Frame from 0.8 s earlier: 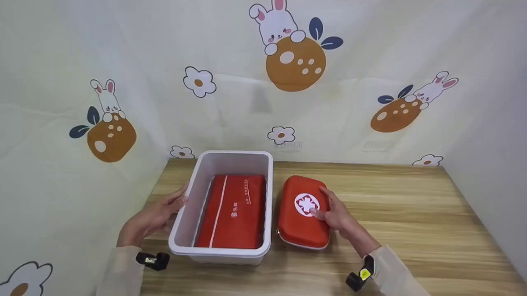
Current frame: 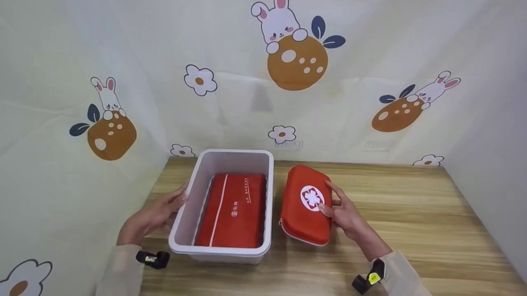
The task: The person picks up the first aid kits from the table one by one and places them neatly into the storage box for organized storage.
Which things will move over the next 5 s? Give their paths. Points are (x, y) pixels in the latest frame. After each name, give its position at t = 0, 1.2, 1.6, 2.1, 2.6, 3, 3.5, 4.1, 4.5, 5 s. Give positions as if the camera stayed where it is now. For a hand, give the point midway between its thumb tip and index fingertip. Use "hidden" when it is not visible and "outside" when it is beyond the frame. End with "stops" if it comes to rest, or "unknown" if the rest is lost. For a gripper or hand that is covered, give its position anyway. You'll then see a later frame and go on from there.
red first aid case with white cross emblem: (307, 206) (279, 186) (262, 186) (242, 186) (231, 187) (228, 191) (228, 196) (228, 200) (227, 202) (228, 205)
right hand: (319, 196) (291, 175) (274, 174) (255, 172) (242, 172) (236, 175) (234, 179) (234, 182) (232, 184) (237, 188)

